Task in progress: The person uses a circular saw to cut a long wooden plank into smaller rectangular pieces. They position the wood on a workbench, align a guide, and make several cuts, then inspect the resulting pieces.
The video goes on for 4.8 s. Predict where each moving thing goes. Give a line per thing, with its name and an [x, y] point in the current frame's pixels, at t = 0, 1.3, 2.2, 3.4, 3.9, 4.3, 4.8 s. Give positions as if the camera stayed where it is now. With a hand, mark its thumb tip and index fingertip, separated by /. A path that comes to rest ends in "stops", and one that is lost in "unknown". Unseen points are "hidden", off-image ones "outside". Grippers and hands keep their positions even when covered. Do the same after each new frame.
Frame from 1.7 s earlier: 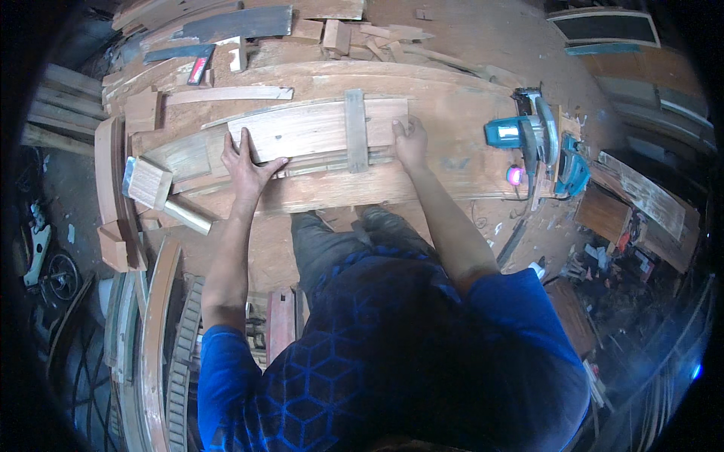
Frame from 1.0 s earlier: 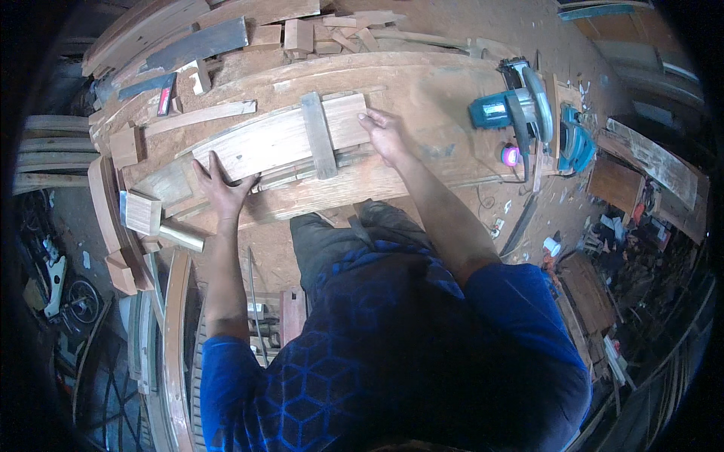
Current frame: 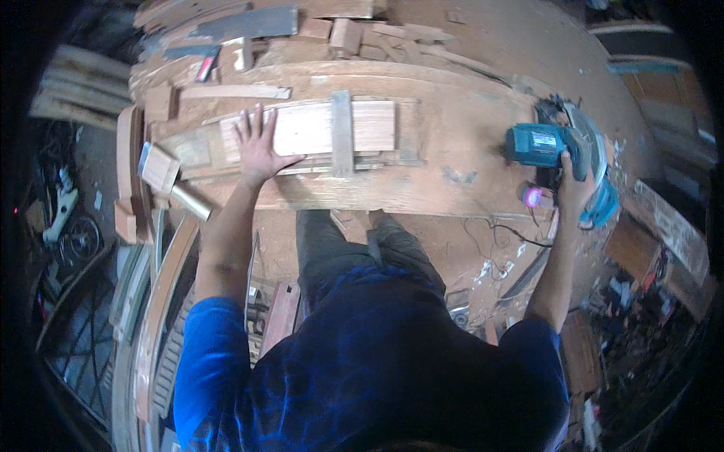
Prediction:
teal circular saw: [557, 147] [403, 207] [403, 210] [433, 187] [431, 211] [405, 204] [403, 196]
left hand: [303, 156]/[274, 109] [319, 149]/[303, 95] [283, 156]/[232, 122] [323, 152]/[311, 97] stops
right hand: [564, 159]/[573, 154] [422, 227]/[426, 215] [427, 240]/[431, 222] [439, 217]/[452, 197] [448, 247]/[454, 230] [421, 236]/[426, 225] [421, 224]/[426, 213]

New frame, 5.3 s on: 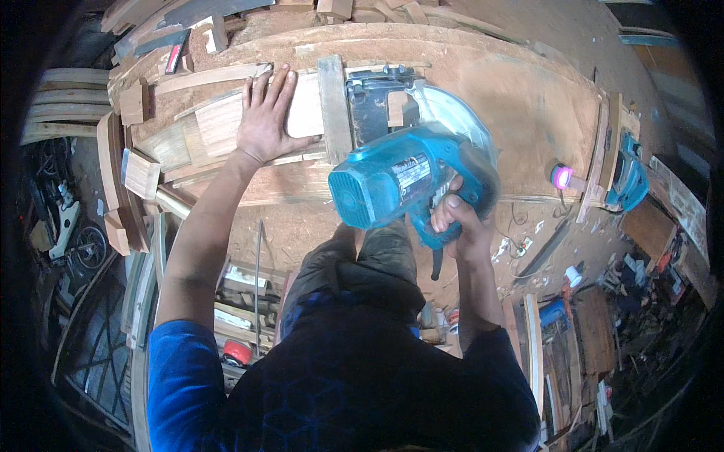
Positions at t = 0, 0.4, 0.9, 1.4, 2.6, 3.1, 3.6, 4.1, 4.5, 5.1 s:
teal circular saw: [416, 160] [415, 147] [418, 125] [419, 110] [553, 95] [548, 115] stops
pale wooden plank: [301, 108] [301, 108] [301, 108] [301, 108] [301, 108] [301, 108] [296, 108] [253, 128] [161, 151] [191, 62]
left hand: [315, 135]/[293, 71] [316, 138]/[291, 74] [316, 139]/[295, 76] [320, 143]/[294, 79] [269, 151]/[227, 106] [262, 146]/[221, 109] [233, 126]/[206, 120] [212, 166]/[188, 123] [129, 180]/[119, 144] [86, 156]/[52, 148]
right hand: [450, 198]/[453, 182] [458, 183]/[457, 169] [467, 160]/[461, 144] [476, 143]/[464, 128] [548, 105]/[554, 98] [428, 143]/[420, 134] [412, 101]/[414, 98] [385, 88]/[369, 93] [336, 82]/[355, 67] [198, 92]/[218, 55]

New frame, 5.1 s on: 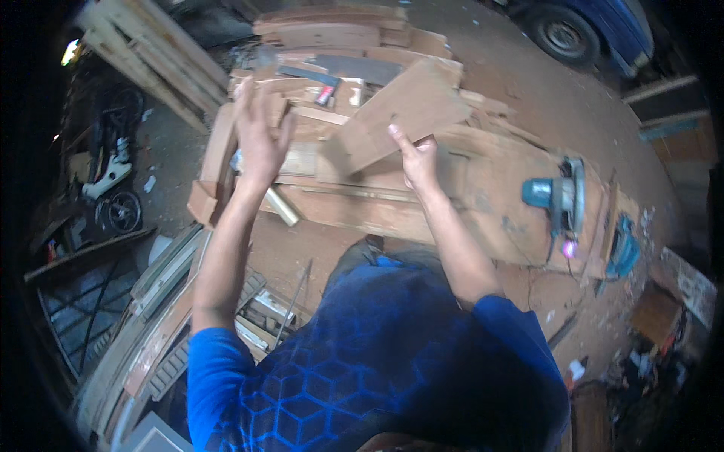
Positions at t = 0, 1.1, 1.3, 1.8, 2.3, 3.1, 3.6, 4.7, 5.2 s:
teal circular saw: [559, 198] [559, 198] [559, 198] [564, 196] [578, 207] stops
pale wooden plank: [398, 115] [417, 170] [438, 172] [470, 173] [473, 174] [485, 176] stops
left hand: [289, 118]/[271, 89] [350, 168]/[347, 165] [376, 168]/[373, 166] [409, 165]/[407, 164] [411, 163]/[409, 163] [428, 163]/[426, 164] stops
right hand: [390, 132]/[398, 117] [481, 182]/[488, 178] [499, 185]/[511, 179] [550, 207]/[564, 198] [566, 213]/[587, 206] [492, 200]/[491, 158] stops

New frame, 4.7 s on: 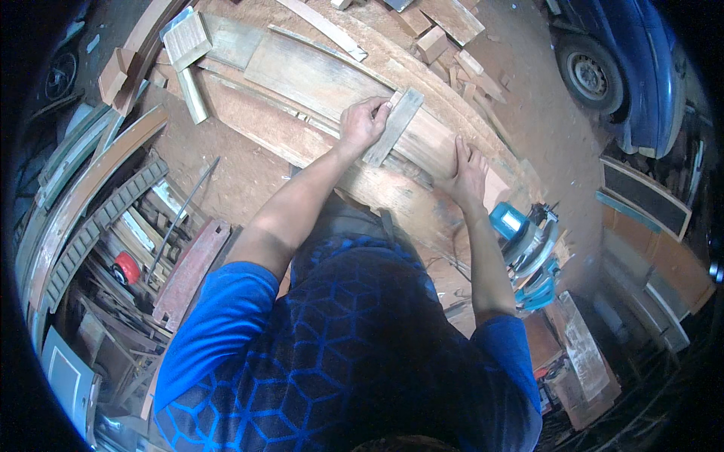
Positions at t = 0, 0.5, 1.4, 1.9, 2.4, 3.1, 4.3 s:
teal circular saw: [523, 236] [523, 236] [523, 236] [523, 236] [523, 236] [523, 236] [503, 275]
pale wooden plank: [443, 150] [445, 150] [446, 150] [456, 148] [458, 151] [455, 150] [458, 167]
left hand: [389, 105]/[387, 103] [388, 105]/[385, 104] [387, 105]/[386, 102] [395, 100]/[390, 96] [393, 99]/[390, 94] [395, 99]/[388, 98] [389, 91]/[380, 90]
right hand: [439, 181]/[461, 136] [439, 179]/[460, 136] [436, 180]/[459, 134] [408, 160]/[432, 109] [407, 161]/[432, 109] [406, 161]/[430, 110] [501, 296]/[510, 291]

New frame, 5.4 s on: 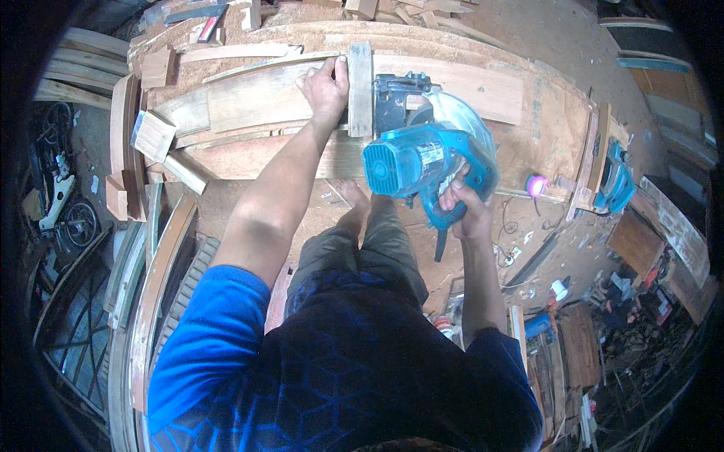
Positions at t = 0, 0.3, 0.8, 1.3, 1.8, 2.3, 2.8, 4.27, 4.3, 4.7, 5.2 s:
teal circular saw: [430, 153] [430, 142] [432, 125] [430, 106] [431, 92] [432, 78] [433, 44] [556, 120] stops
small pale cut board: hidden hidden hidden hidden hidden hidden hidden [292, 121] [278, 121] [247, 114] [117, 123]
stack of pale wood blocks: [154, 137] [154, 137] [154, 137] [154, 137] [154, 137] [154, 137] [154, 137] [154, 137] [154, 137] [155, 135] [126, 146]
left hand: [343, 61]/[340, 65] [344, 61]/[341, 67] [344, 64]/[342, 70] [345, 66]/[343, 72] [346, 67]/[345, 75] [346, 67]/[345, 76] [345, 70]/[343, 74] [321, 130]/[339, 121] [322, 130]/[339, 120] [172, 106]/[149, 133] [120, 148]/[144, 116]
right hand: [457, 183]/[461, 169] [459, 173]/[463, 160] [463, 159]/[464, 147] [470, 142]/[469, 130] [476, 124]/[471, 116] [479, 108]/[471, 100] [476, 64]/[468, 57] [312, 182]/[314, 70] [298, 183]/[298, 71] [246, 137]/[269, 87] [116, 158]/[140, 95]

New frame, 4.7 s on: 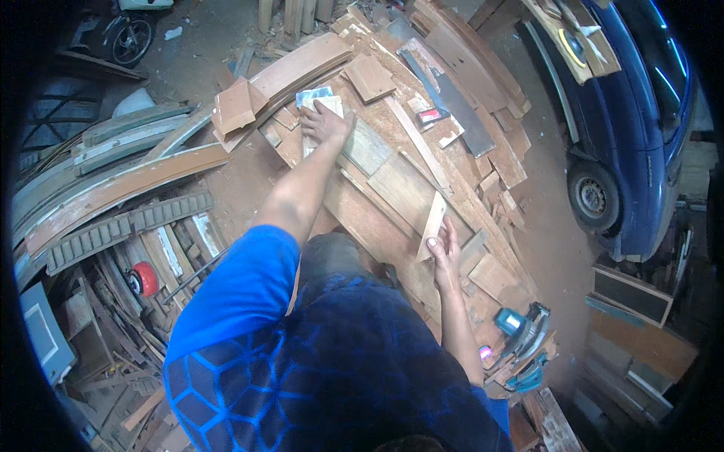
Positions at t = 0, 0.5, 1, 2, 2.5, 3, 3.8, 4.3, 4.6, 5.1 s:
small pale cut board: [432, 226] [400, 141] [394, 152] [401, 174] [402, 159] [362, 148] [352, 139] [350, 126] stops
stack of pale wood blocks: [324, 118] [362, 141] [368, 147] [371, 176] [375, 164] [340, 153] [348, 147] [348, 132] stops
stack of reddish wood blocks: [236, 108] [236, 108] [236, 108] [236, 108] [236, 108] [236, 108] [242, 99] [320, 138] [360, 182] [421, 263]
left hand: [353, 118]/[314, 104] [352, 130]/[373, 128] [372, 120]/[403, 130] [384, 176]/[402, 125] [384, 159]/[380, 110] [333, 124]/[342, 107] [264, 93]/[221, 93] [314, 135]/[319, 114] [351, 184]/[361, 153] [418, 261]/[436, 238]
right hand: [427, 241]/[445, 218] [383, 164]/[417, 141] [367, 207]/[411, 112] [364, 208]/[417, 154] [363, 206]/[397, 136] [370, 149]/[363, 147] [357, 145]/[382, 142] [320, 154]/[341, 120] [359, 209]/[381, 158] [416, 317]/[453, 229]

